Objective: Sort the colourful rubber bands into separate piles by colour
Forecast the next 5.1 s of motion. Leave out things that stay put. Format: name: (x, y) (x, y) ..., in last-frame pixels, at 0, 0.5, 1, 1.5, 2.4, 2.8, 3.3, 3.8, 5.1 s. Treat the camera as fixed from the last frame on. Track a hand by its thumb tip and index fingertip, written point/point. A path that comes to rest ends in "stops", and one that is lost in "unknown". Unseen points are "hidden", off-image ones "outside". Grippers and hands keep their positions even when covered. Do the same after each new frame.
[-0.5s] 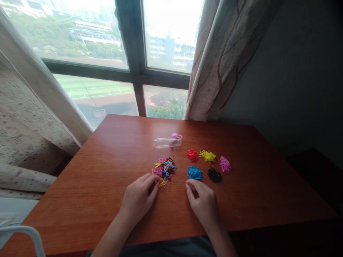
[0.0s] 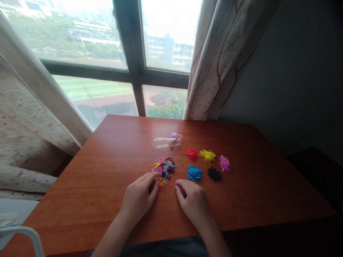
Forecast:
black rubber band: hidden hidden hidden hidden (170, 188) (187, 182) (218, 181) (217, 183) (214, 183)
left hand: (158, 183)/(160, 177) (160, 177)/(163, 173) (158, 180)/(159, 180) (157, 180)/(159, 180) (163, 189)/(168, 190) (161, 186)/(164, 184) (160, 185)/(163, 183) (159, 184)/(162, 182) (160, 188)/(161, 188)
right hand: (179, 186)/(175, 188) (180, 186)/(176, 188) (180, 187)/(176, 188) (180, 186)/(176, 188) (176, 191)/(172, 192) (194, 187)/(189, 186) (223, 185)/(221, 183) (222, 185)/(221, 184) (182, 190)/(178, 192)

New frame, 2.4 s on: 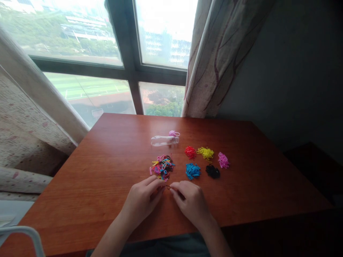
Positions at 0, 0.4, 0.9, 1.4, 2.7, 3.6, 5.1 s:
black rubber band: (168, 186) (185, 179) (216, 178) (215, 180) (212, 181) stops
left hand: (161, 187)/(166, 188) (159, 184)/(162, 183) (158, 183)/(161, 181) (157, 182)/(160, 180) (158, 186)/(159, 186) stops
right hand: (174, 189)/(170, 190) (192, 185)/(187, 184) (222, 182)/(219, 180) (220, 182)/(219, 181) (180, 188)/(176, 190) (178, 186)/(173, 186) (176, 185)/(174, 189)

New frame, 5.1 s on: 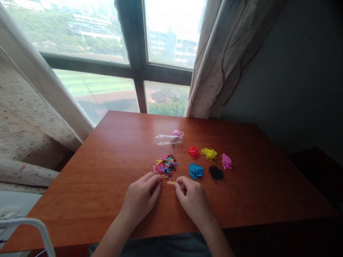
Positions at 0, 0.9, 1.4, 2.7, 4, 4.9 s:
pink rubber band: (172, 183) (169, 184) (170, 184) (208, 170) hidden hidden
yellow rubber band: (170, 183) (168, 186) (165, 183) (167, 182) (214, 151) hidden
left hand: (160, 183)/(163, 182) (163, 189)/(165, 182) (161, 185)/(165, 185) (162, 184)/(164, 185) (213, 151)/(212, 151) (158, 173)/(160, 172)
right hand: (179, 184)/(176, 188) (172, 187)/(169, 190) (174, 186)/(173, 190) (212, 175)/(209, 174) (182, 189)/(177, 191) (181, 189)/(175, 189)

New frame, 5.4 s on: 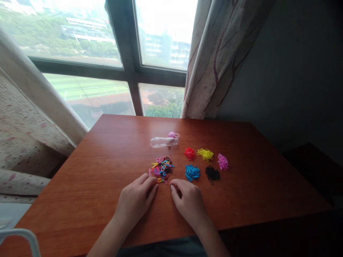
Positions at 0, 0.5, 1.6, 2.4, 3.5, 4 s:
pink rubber band: (166, 183) (166, 183) (165, 185) (191, 184) (219, 166) hidden
right hand: (175, 187)/(170, 188) (174, 187)/(169, 188) (173, 188)/(168, 191) (195, 189)/(193, 190) (219, 171)/(218, 170) (178, 191)/(173, 193)

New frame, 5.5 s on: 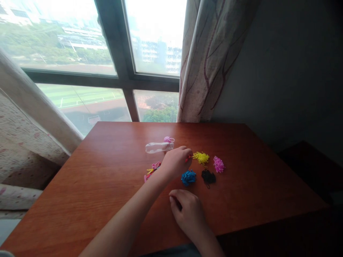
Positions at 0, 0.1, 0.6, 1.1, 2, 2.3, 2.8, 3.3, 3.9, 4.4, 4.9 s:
yellow rubber band: (157, 188) (157, 188) (157, 188) (157, 187) (164, 196) (200, 172) (206, 158) hidden hidden hidden hidden
red rubber band: hidden hidden (151, 189) (153, 188) (153, 190) (153, 191) (152, 191) (153, 191) (152, 185) (183, 155) hidden
left hand: (190, 159)/(191, 159) (181, 163)/(182, 163) (146, 189)/(148, 190) (147, 190)/(148, 192) (147, 190)/(149, 192) (146, 191)/(149, 192) (145, 190)/(150, 192) (146, 191)/(149, 193) (147, 188)/(149, 190) (179, 158)/(180, 160) (175, 160)/(176, 161)
right hand: (175, 198)/(169, 199) (175, 198)/(169, 199) (174, 197)/(169, 200) (163, 192)/(162, 192) (169, 197)/(167, 202) (204, 175)/(203, 176) (210, 158)/(209, 160) (205, 169)/(204, 169) (173, 200)/(168, 203) stops

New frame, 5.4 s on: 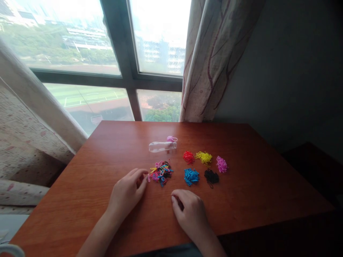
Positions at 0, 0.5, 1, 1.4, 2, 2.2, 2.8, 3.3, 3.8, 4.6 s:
pink rubber band: (149, 178) (150, 181) (155, 187) (165, 191) (165, 192) (165, 193) (164, 192) (167, 193) (170, 196) (182, 187)
left hand: (147, 178)/(147, 177) (148, 181)/(149, 181) (152, 187)/(153, 187) (159, 192)/(158, 196) (159, 193)/(161, 196) (159, 192)/(161, 195) (159, 191)/(161, 193) (158, 189)/(161, 189) (168, 176)/(168, 180) (156, 193)/(157, 196)
right hand: (177, 198)/(172, 200) (175, 192)/(171, 195) (175, 192)/(171, 196) (175, 194)/(170, 196) (173, 194)/(170, 195) (171, 194)/(167, 196) (171, 194)/(168, 198) (174, 196)/(171, 201) (175, 197)/(172, 202) (187, 191)/(183, 193)

